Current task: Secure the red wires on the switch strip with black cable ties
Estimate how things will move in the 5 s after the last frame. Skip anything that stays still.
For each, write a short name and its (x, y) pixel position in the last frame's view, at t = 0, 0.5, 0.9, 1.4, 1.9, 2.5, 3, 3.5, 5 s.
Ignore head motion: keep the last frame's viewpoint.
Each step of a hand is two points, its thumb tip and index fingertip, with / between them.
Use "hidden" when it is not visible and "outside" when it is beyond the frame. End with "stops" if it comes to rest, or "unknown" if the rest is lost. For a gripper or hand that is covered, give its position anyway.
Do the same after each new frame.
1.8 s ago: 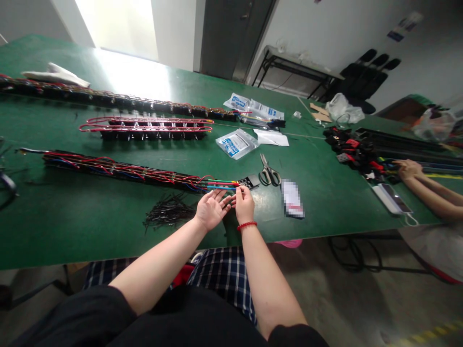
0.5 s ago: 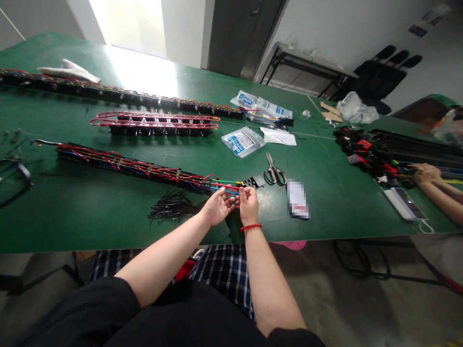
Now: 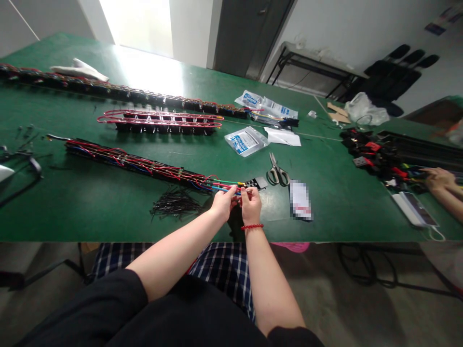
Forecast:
left hand: (239, 183)/(236, 187) (235, 184)/(236, 187) (235, 195)/(228, 198) (226, 190)/(222, 189) (227, 191)/(221, 189) (236, 189)/(234, 192) (235, 187)/(231, 190) (235, 187)/(231, 192) (217, 180)/(221, 179)

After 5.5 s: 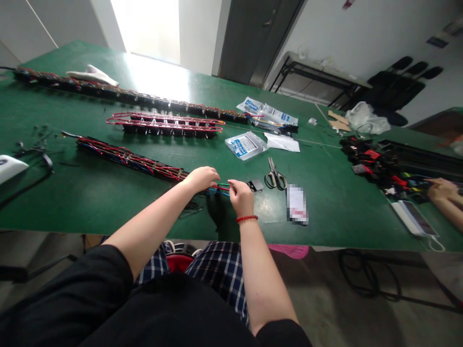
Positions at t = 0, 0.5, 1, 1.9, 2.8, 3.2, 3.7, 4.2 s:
left hand: (215, 184)/(220, 182) (214, 184)/(216, 187) (216, 182)/(217, 186) (225, 184)/(226, 186) (233, 197)/(230, 189) (229, 188)/(228, 191) (228, 190)/(228, 192) (219, 185)/(219, 187)
right hand: (233, 186)/(228, 182) (227, 186)/(224, 186) (229, 187)/(225, 189) (235, 189)/(233, 190) (237, 188)/(233, 189) (239, 191)/(234, 188) (237, 191)/(232, 191) (232, 191)/(229, 188)

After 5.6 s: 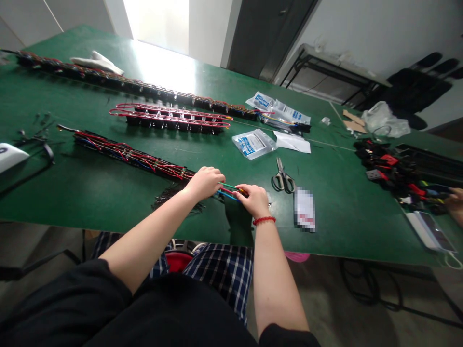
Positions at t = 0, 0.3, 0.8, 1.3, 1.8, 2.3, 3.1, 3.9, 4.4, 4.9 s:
left hand: (222, 184)/(223, 184) (221, 189)/(222, 190) (225, 188)/(228, 192) (225, 188)/(228, 191) (235, 193)/(235, 195) (231, 195)/(233, 198) (232, 194)/(239, 191) (222, 191)/(224, 191) (229, 194)/(229, 191) (231, 195)/(227, 193)
right hand: (233, 192)/(235, 188) (237, 195)/(235, 191) (238, 194)/(234, 193) (241, 195)/(237, 192) (242, 194)/(239, 193) (242, 195)/(240, 192) (242, 190)/(242, 190) (235, 196)/(237, 196) stops

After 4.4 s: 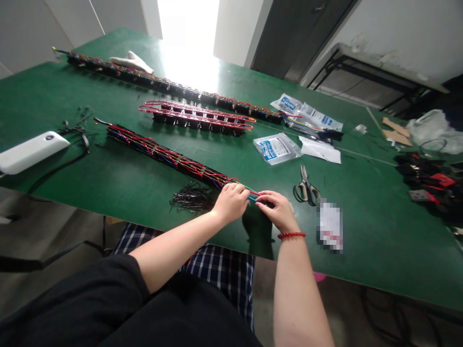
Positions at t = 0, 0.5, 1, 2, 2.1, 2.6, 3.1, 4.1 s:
left hand: (247, 200)/(247, 197) (249, 201)/(245, 199) (230, 191)/(231, 184) (233, 192)/(232, 183) (233, 193)/(232, 183) (233, 194)/(231, 185) (233, 194)/(231, 185) (245, 197)/(243, 199)
right hand: (257, 202)/(256, 202) (256, 201)/(255, 200) (247, 203)/(248, 201) (241, 198)/(240, 202) (241, 197)/(240, 201) (249, 207)/(240, 198) (252, 209)/(249, 207) (258, 211)/(257, 211)

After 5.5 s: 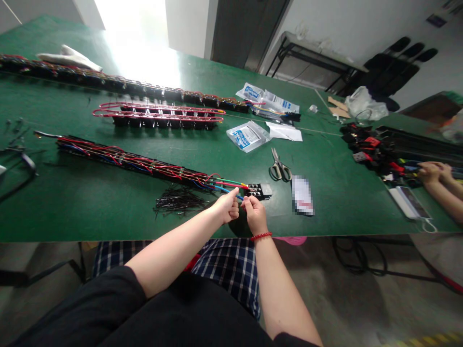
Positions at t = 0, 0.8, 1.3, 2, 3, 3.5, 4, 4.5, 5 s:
left hand: (238, 187)/(232, 199) (230, 185)/(226, 196) (230, 188)/(226, 196) (228, 190)/(230, 201) (222, 185)/(228, 195) (224, 188)/(228, 194) (232, 191)/(234, 193) stops

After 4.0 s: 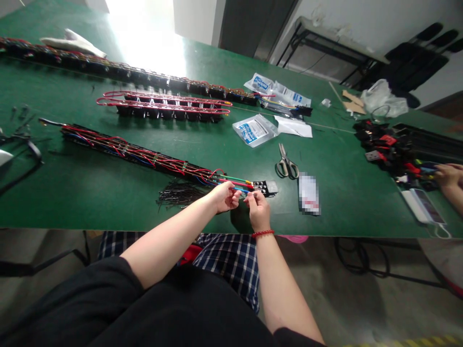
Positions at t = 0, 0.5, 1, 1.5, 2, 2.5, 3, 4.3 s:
left hand: (236, 187)/(238, 189) (239, 187)/(236, 192) (239, 186)/(241, 193) (243, 191)/(241, 188) (236, 188)/(237, 188) (240, 197)/(239, 196) (238, 192)/(237, 189) (237, 195)/(235, 197)

